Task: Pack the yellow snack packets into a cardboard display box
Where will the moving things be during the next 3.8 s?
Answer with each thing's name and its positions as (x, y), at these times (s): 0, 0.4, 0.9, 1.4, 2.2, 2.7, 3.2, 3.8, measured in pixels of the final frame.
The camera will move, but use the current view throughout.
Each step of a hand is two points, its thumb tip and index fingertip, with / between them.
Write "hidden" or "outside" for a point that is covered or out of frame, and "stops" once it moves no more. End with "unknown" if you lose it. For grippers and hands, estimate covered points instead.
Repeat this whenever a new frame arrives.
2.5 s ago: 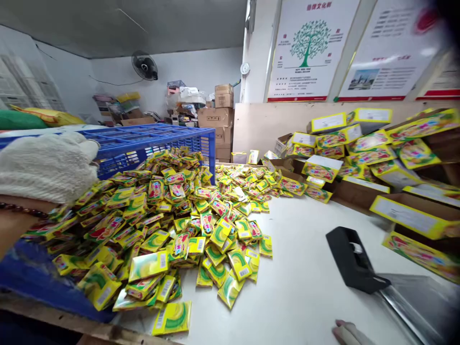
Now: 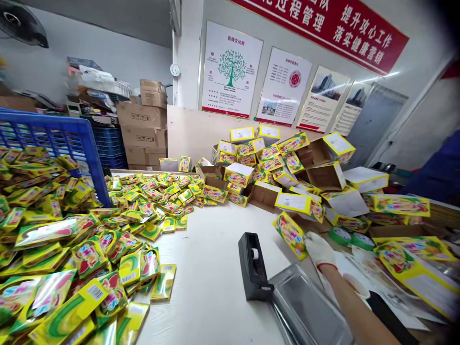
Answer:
cardboard display box: (293, 235) (274, 244) outside outside outside outside outside outside
right hand: (304, 228)/(304, 228) (319, 253)/(303, 244) outside outside outside outside outside outside/(139, 323)

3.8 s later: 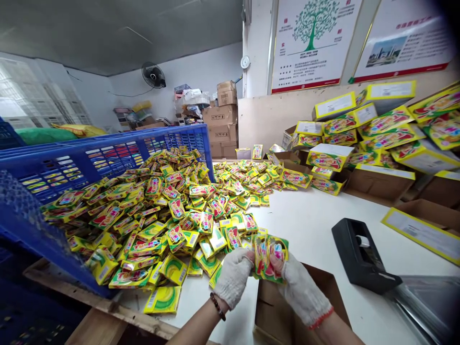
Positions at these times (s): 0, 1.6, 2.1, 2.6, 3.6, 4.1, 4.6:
stack of yellow snack packets: (267, 257) hidden hidden (237, 330) (226, 309) (280, 296) (279, 312)
left hand: (250, 249)/(254, 262) (209, 228)/(207, 216) (237, 283)/(237, 259) (226, 307)/(237, 280) (211, 291)/(219, 280) (254, 283)/(259, 275) (253, 305)/(249, 291)

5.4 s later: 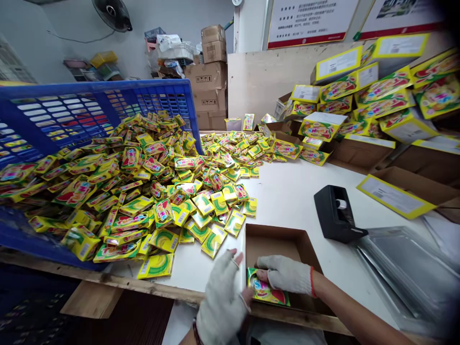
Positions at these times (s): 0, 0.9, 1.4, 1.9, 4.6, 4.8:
stack of yellow snack packets: hidden (277, 255) (276, 281) (261, 288) hidden (260, 285)
stack of yellow snack packets: hidden hidden hidden hidden (258, 261) (251, 252)
left hand: (245, 283)/(239, 254) (284, 278)/(249, 230) (269, 284)/(258, 228) (245, 286)/(238, 266) (169, 230)/(172, 222) (200, 239)/(204, 229)

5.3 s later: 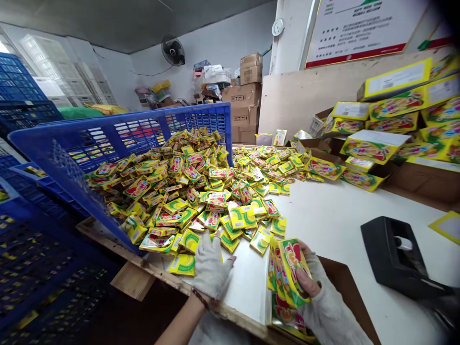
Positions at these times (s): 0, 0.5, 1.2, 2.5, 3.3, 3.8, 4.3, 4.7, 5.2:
stack of yellow snack packets: (289, 271) (291, 260) (290, 278) stops
stack of yellow snack packets: hidden hidden hidden (273, 235) (266, 254) (278, 241) (302, 231) (328, 262) (294, 275)
right hand: (298, 266)/(291, 244) (306, 260)/(287, 244) (292, 285)/(281, 274) (283, 228)/(272, 224) (260, 240)/(259, 233) (281, 231)/(273, 228) (303, 217)/(289, 219) (317, 252)/(315, 245) (302, 293)/(291, 256)

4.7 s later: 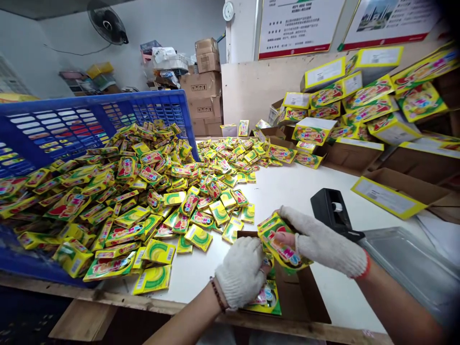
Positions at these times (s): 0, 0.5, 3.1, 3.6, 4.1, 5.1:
cardboard display box: (282, 280) (282, 280) (282, 280) (282, 280) hidden (273, 274)
stack of yellow snack packets: (282, 243) (261, 259) (259, 245) (249, 246) (249, 244) (242, 242)
left hand: (266, 267)/(265, 256) (264, 281)/(261, 256) (272, 292)/(261, 269) (274, 294)/(262, 268) (199, 248)/(210, 231) (265, 309)/(258, 274)
right hand: (274, 236)/(274, 228) (268, 273)/(258, 241) (259, 237)/(269, 249) (252, 239)/(259, 252) unknown

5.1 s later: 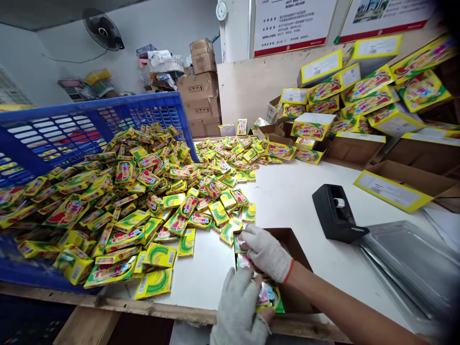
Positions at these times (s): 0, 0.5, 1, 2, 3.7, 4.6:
stack of yellow snack packets: hidden hidden hidden (260, 237) (296, 296) (294, 301)
left hand: (268, 311)/(260, 274) (230, 248)/(243, 242) (232, 261)/(237, 246) (227, 220)/(224, 210) (269, 321)/(275, 299) (230, 239)/(233, 239)
right hand: (248, 246)/(243, 247) (252, 255)/(251, 253) (257, 246)/(261, 241) (274, 239)/(261, 221) (299, 293)/(285, 289) (298, 299)/(280, 289)

